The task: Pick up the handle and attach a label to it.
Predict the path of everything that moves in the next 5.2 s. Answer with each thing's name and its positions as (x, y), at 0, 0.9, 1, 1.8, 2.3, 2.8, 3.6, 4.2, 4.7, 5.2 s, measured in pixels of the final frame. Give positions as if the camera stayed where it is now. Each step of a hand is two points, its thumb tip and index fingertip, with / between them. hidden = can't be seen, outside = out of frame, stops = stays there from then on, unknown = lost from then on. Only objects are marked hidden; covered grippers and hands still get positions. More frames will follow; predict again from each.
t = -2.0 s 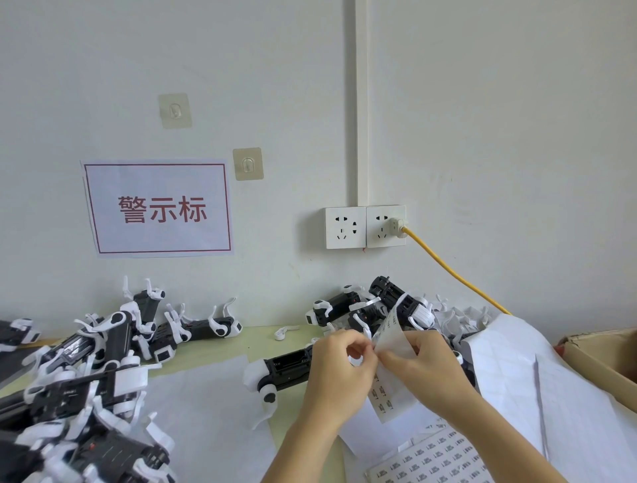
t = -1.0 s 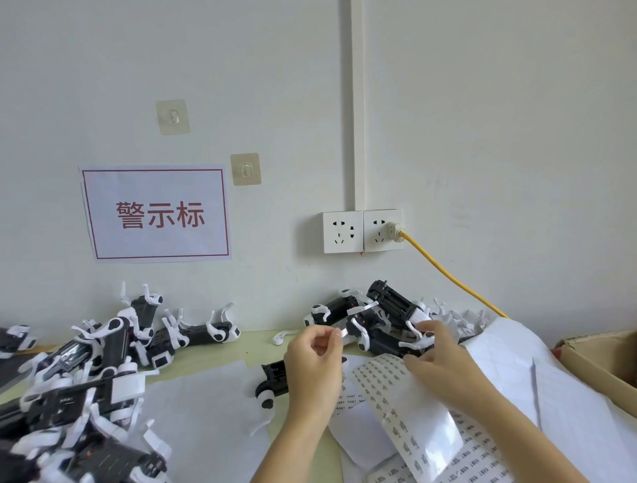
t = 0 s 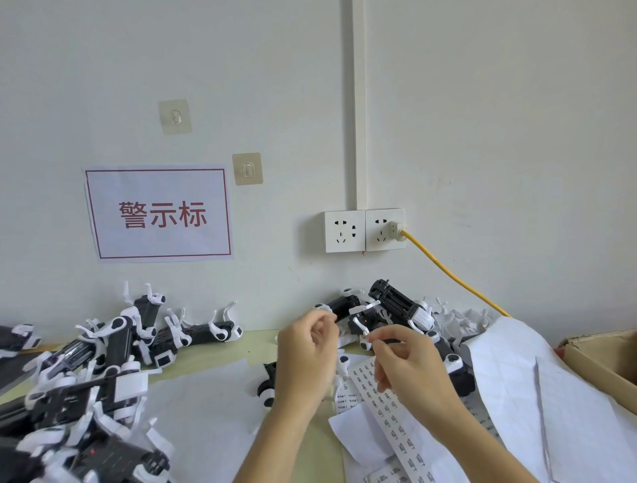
black and white handle: (275, 376) (339, 344) (348, 351) (351, 352) (353, 350) (352, 351) (353, 350) (349, 349) (343, 347) (340, 345)
small white label: (365, 340) (360, 345) (362, 347) (364, 350) (363, 350) hidden hidden (358, 339) (349, 334) (362, 335)
left hand: (327, 321)/(343, 322) (357, 343)/(338, 325) (368, 355)/(352, 324) (368, 364)/(362, 323) (367, 365)/(362, 325) (374, 359)/(362, 322) (365, 354)/(363, 324) (359, 350)/(356, 319) (351, 341)/(345, 313) (345, 334)/(339, 311)
right hand: (377, 345)/(364, 340) (362, 345)/(363, 355) (366, 344)/(365, 355) (369, 345)/(368, 358) (369, 344)/(366, 355) (370, 346)/(366, 358) (365, 342)/(362, 344) (379, 350)/(361, 342) (381, 359)/(346, 330) (402, 326)/(390, 319)

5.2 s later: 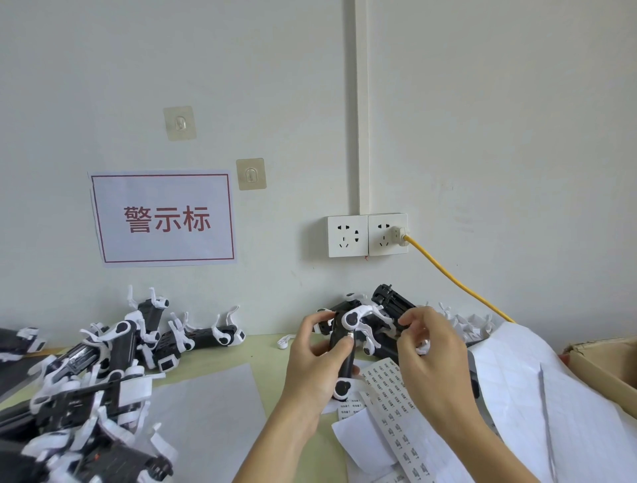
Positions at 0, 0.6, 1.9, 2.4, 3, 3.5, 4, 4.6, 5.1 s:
black and white handle: (343, 352) (372, 349) (368, 341) outside hidden hidden hidden hidden hidden
black and white handle: (204, 339) (204, 339) (204, 339) (204, 339) (213, 335) (224, 338) (271, 323) (306, 360) (310, 366)
small white label: (366, 340) (384, 341) (380, 340) hidden hidden hidden hidden hidden hidden
left hand: (349, 340)/(342, 317) (379, 346)/(367, 314) (317, 319)/(339, 332) (327, 336)/(349, 346) (246, 339)/(243, 313) (234, 339)/(237, 324) (270, 285)/(267, 288) (276, 368)/(270, 367) (309, 354)/(303, 333)
right hand: (405, 332)/(393, 325) (390, 314)/(377, 313) (395, 327)/(381, 335) outside (411, 336)/(392, 326) (405, 341)/(384, 332) (403, 350)/(384, 342) (402, 360)/(388, 348) (380, 431)/(401, 378)

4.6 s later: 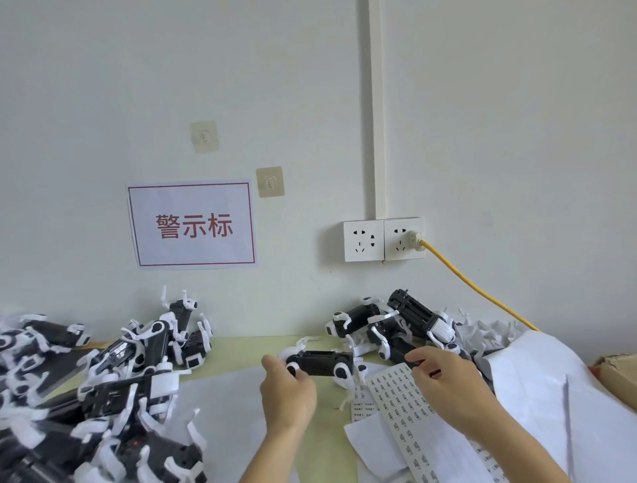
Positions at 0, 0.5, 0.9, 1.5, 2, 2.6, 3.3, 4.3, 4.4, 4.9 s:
white label sheet: (416, 423) (416, 423) (405, 426) (372, 351) (375, 357) (394, 353) (385, 355) (385, 358) (384, 360) (396, 363)
black and white handle: (318, 364) (316, 371) (283, 376) stops
left hand: (291, 370)/(286, 368) (322, 358)/(317, 337) (372, 364)/(379, 352) (359, 344)/(368, 355) (357, 341)/(361, 361) (377, 359)/(381, 356) (386, 367)/(389, 372) (389, 372)/(385, 375) (385, 371)/(385, 376) (368, 363)/(374, 372)
right hand: (414, 367)/(401, 354) (391, 436)/(415, 384) (398, 399)/(394, 359) (381, 352)/(375, 363) (363, 377)/(362, 381) (385, 364)/(384, 370) (387, 375)/(381, 385) (391, 376)/(383, 383) (391, 378)/(382, 386) (408, 381)/(405, 390)

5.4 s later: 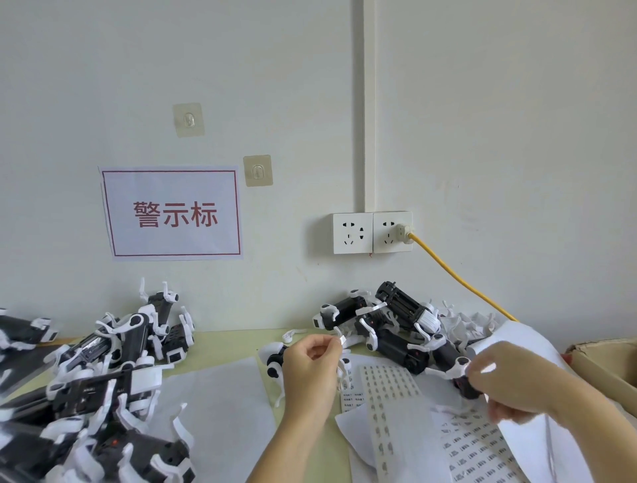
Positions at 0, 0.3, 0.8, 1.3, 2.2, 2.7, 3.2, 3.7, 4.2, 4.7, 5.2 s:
black and white handle: (285, 361) (285, 361) (285, 361) (312, 360) (330, 353) (350, 367) (357, 367) (358, 366) (358, 365) (356, 361) (354, 359)
small white label: (342, 341) (344, 342) (337, 339) (372, 342) (361, 352) (369, 355) hidden hidden hidden hidden hidden
left hand: (336, 340)/(343, 346) (337, 342)/(342, 347) (333, 346)/(341, 352) (289, 364)/(312, 321) (351, 346)/(338, 348) (370, 368)/(347, 337) (371, 372)/(358, 333) (366, 368)/(363, 336) (365, 365)/(362, 336) (369, 361)/(361, 338) (370, 364)/(360, 338)
right hand: (480, 384)/(470, 389) (367, 364)/(338, 338) (356, 384)/(324, 339) (380, 351)/(371, 346) (366, 350)/(367, 360) (371, 353)/(373, 364) (370, 356)/(373, 368) (370, 353)/(372, 366) (368, 352)/(367, 360) (367, 349)/(363, 353) (367, 352)/(363, 351)

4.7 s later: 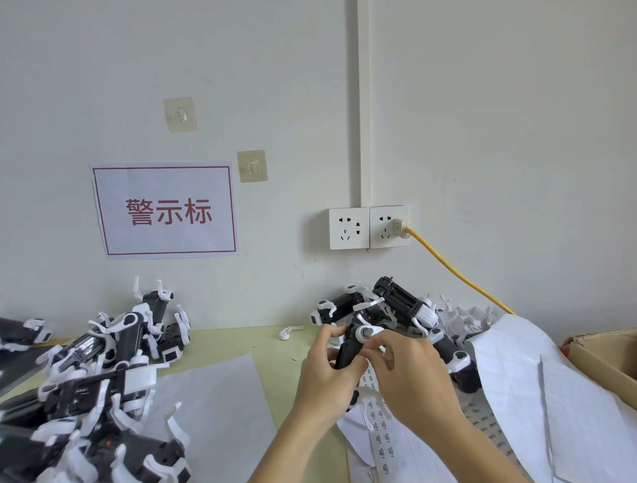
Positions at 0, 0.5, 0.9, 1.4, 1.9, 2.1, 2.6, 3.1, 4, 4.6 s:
black and white handle: (350, 357) (349, 355) (350, 355) (338, 356) (334, 358) (333, 358) (344, 349) (371, 333) (373, 331) (409, 377)
small white label: hidden hidden hidden (353, 335) (336, 338) (333, 338) (358, 338) (384, 338) (387, 335) hidden
left hand: (366, 356)/(358, 333) (367, 359)/(357, 334) (368, 356)/(361, 333) (345, 340)/(340, 325) (329, 336)/(339, 329) (329, 333)/(333, 328) (356, 345)/(348, 314) (368, 340)/(347, 314) (360, 331)/(339, 311) (324, 332)/(346, 350)
right hand: (364, 344)/(360, 348) (364, 348)/(360, 346) (364, 342)/(360, 343) (373, 353)/(361, 350) (363, 359)/(333, 333) (361, 358)/(328, 330) (372, 324)/(377, 287) (391, 311)/(383, 297) (404, 323)/(388, 325) (417, 344)/(417, 371)

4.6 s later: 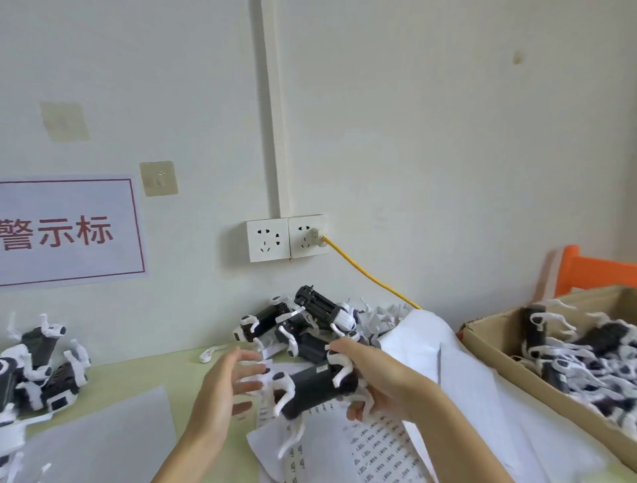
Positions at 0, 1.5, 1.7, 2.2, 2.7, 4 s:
black and white handle: (38, 349) (63, 356) (117, 360) (156, 389) stops
black and white handle: hidden hidden hidden (104, 362) (100, 379) (100, 379)
black and white handle: hidden hidden hidden (29, 445) (69, 424) (69, 424)
black and white handle: outside outside outside outside outside (151, 457)
left hand: (240, 351)/(264, 366) (92, 360)/(97, 352) (137, 327)/(145, 309) (64, 383)/(45, 364) outside/(78, 404) unknown
right hand: (329, 351)/(331, 377) (343, 324)/(319, 331) (341, 323)/(318, 331) (340, 324)/(318, 333) (341, 325)/(317, 336) unknown

